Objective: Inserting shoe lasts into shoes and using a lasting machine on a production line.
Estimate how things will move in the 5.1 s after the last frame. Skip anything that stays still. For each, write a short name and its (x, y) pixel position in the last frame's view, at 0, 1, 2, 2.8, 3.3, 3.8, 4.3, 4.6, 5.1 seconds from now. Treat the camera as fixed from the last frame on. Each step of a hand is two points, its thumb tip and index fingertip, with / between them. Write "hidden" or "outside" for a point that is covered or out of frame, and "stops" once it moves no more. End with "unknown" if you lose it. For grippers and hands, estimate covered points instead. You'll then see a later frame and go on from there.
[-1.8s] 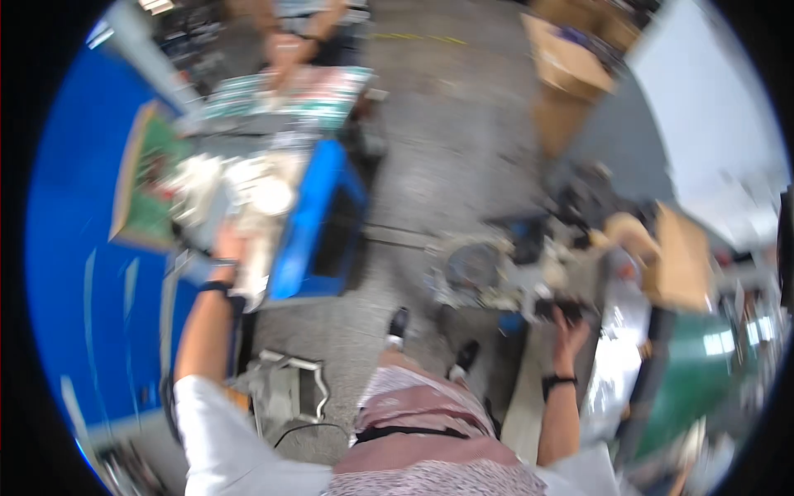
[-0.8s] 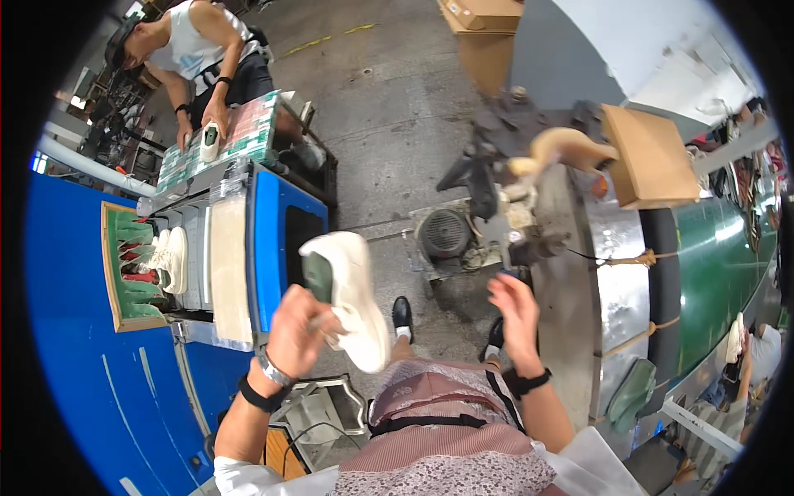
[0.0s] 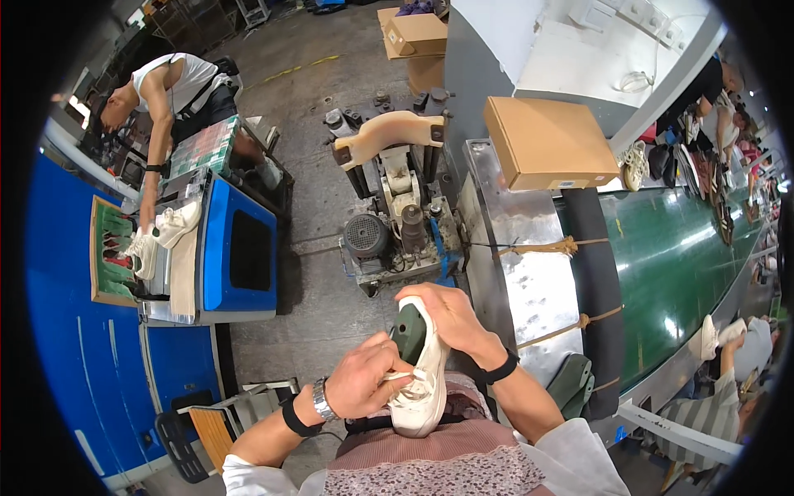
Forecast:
white sneaker: (422, 370) (450, 231) (441, 244) (349, 354) (493, 257) (531, 263) (555, 280) stops
green shoe last: (408, 332) hidden hidden (414, 249) (540, 341) (533, 377) stops
green shoe last: (567, 382) (567, 382) (567, 382) (567, 382) (567, 382) (574, 392) (576, 397) (574, 413) outside
green shoe last: (582, 389) (582, 389) (582, 389) (582, 389) (582, 389) (570, 420) (571, 432) (557, 440) outside
left hand: (411, 381)/(406, 373) (424, 237)/(426, 230) (414, 254)/(452, 247) (339, 360)/(344, 338) (490, 274)/(478, 250) (524, 264)/(525, 238) (580, 389)/(580, 382) (574, 412)/(569, 405) outside
right hand: (424, 290)/(406, 299) (431, 227)/(467, 176) (419, 256)/(466, 207) (445, 235)/(407, 229) (519, 358)/(539, 349) (569, 377)/(582, 372) (555, 425)/(569, 434) (537, 416)/(539, 437) outside

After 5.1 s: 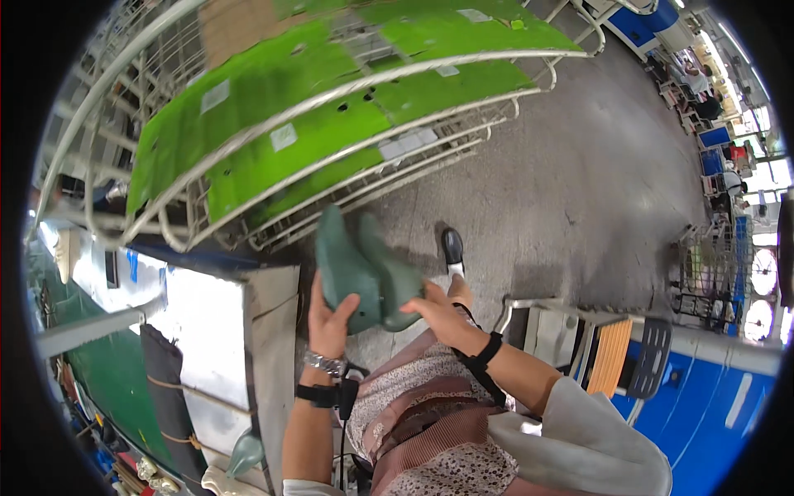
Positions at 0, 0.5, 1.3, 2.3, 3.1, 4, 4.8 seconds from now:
green shoe last: (346, 270) (451, 147) hidden hidden hidden hidden hidden
green shoe last: (391, 275) (471, 137) hidden hidden hidden hidden hidden
left hand: (354, 296)/(330, 267) (460, 148)/(437, 136) (481, 356)/(472, 363) outside outside outside outside
right hand: (403, 305)/(399, 281) (474, 134)/(477, 122) (439, 181)/(433, 169) (403, 345)/(396, 331) outside outside outside

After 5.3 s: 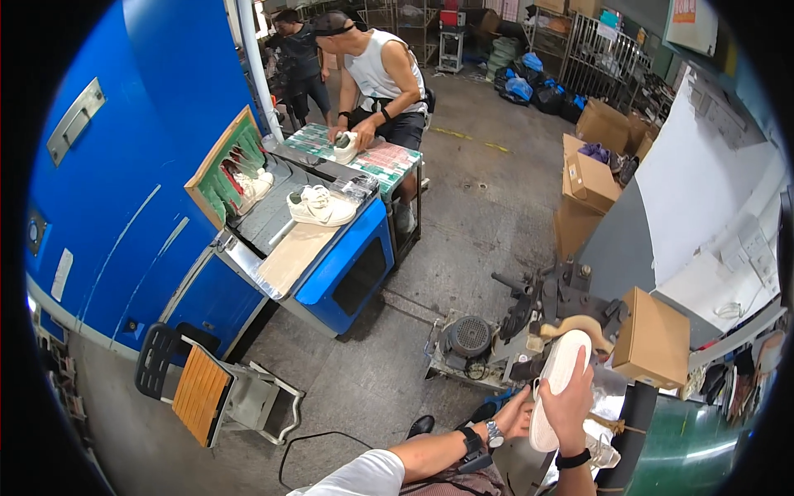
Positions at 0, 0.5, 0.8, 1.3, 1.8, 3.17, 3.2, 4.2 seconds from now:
white sneaker: (604, 455) (604, 455) (604, 455) (604, 455) (604, 455) outside outside outside
white sneaker: (558, 387) (565, 388) (559, 402) (477, 443) (569, 478) outside outside outside
green shoe last: hidden hidden hidden (546, 370) outside outside outside outside
left hand: (532, 388)/(552, 400) (547, 377)/(570, 385) (538, 397)/(556, 409) (453, 429)/(463, 442) (544, 469)/(558, 447) outside outside outside
right hand: (549, 385)/(589, 347) (550, 388)/(593, 365) (547, 413)/(592, 391) (555, 379)/(540, 367) outside outside outside outside

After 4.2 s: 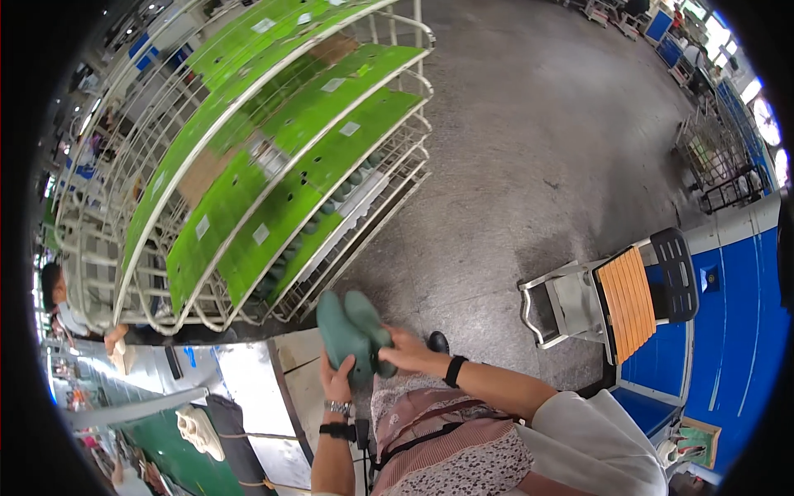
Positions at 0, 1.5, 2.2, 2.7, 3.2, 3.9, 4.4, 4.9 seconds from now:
left hand: (351, 358)/(330, 340) (457, 292)/(449, 303) (550, 357)/(549, 355) (560, 441)/(562, 438) outside/(623, 487) outside (600, 491)/(607, 487) outside
right hand: (381, 353)/(379, 329) (437, 177)/(435, 166) (419, 282)/(413, 283) (399, 386)/(399, 384) outside outside outside outside

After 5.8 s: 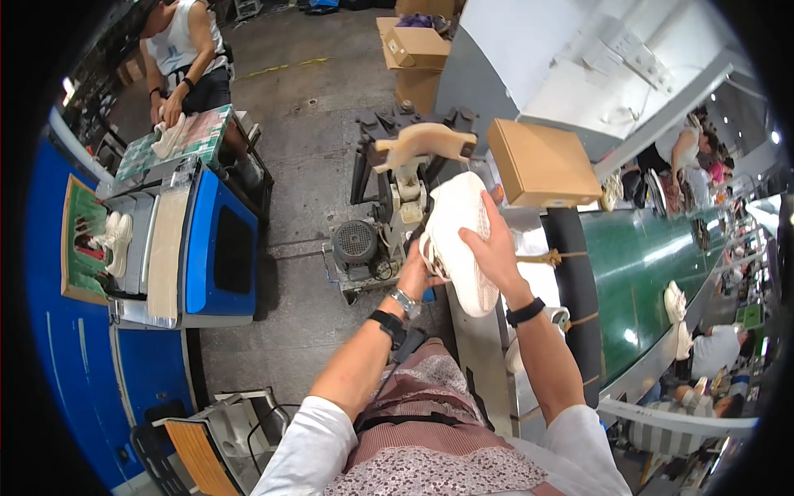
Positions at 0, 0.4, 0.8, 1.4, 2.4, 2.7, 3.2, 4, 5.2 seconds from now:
white sneaker: (460, 242) (449, 252) (449, 249) (443, 277) (506, 255) (527, 279) stops
green shoe last: hidden hidden hidden hidden (553, 314) (544, 394) (561, 386) stops
white sneaker: (546, 329) (546, 329) (546, 329) (546, 329) (546, 329) (538, 338) (541, 356) (457, 239) (430, 326)
green shoe last: hidden hidden (555, 320) (555, 320) (555, 320) (552, 323) (538, 319) hidden (543, 387)
left hand: (424, 244)/(437, 239) (425, 265)/(439, 258) (422, 250)/(454, 246) (404, 281)/(433, 280) (466, 285)/(464, 267) (532, 344)/(524, 313) (541, 338)/(534, 326) (426, 235)/(455, 233) (402, 328)/(412, 324)
right hand: (464, 233)/(486, 195) (438, 255)/(457, 202) (439, 263)/(467, 213) (443, 293)/(493, 256) (550, 340)/(540, 312) (539, 398)/(555, 399) (567, 350)/(559, 340) (438, 223)/(466, 177) (490, 282)/(477, 274)

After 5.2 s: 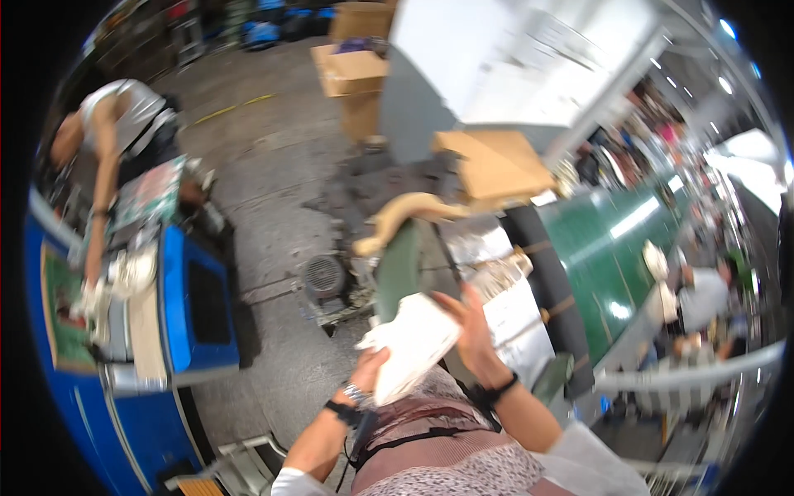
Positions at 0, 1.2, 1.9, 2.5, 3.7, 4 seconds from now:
white sneaker: (499, 277) (500, 275) (608, 318) stops
green shoe last: (553, 376) (551, 399) (528, 402) (516, 431) (521, 475) hidden
white sneaker: (412, 345) (500, 308) (585, 323) (590, 318) stops
green shoe last: (399, 270) (399, 270) (399, 270) (500, 373) (539, 455) hidden
left hand: (386, 350)/(395, 345) (499, 300)/(495, 279) (566, 312)/(579, 302) (524, 420)/(522, 410) (546, 465)/(549, 448) (554, 468)/(551, 449)
right hand: (460, 292)/(447, 287) (542, 383)/(562, 382) (521, 387)/(535, 396) (505, 437)/(507, 443) (528, 481)/(529, 480) (534, 481)/(533, 483)

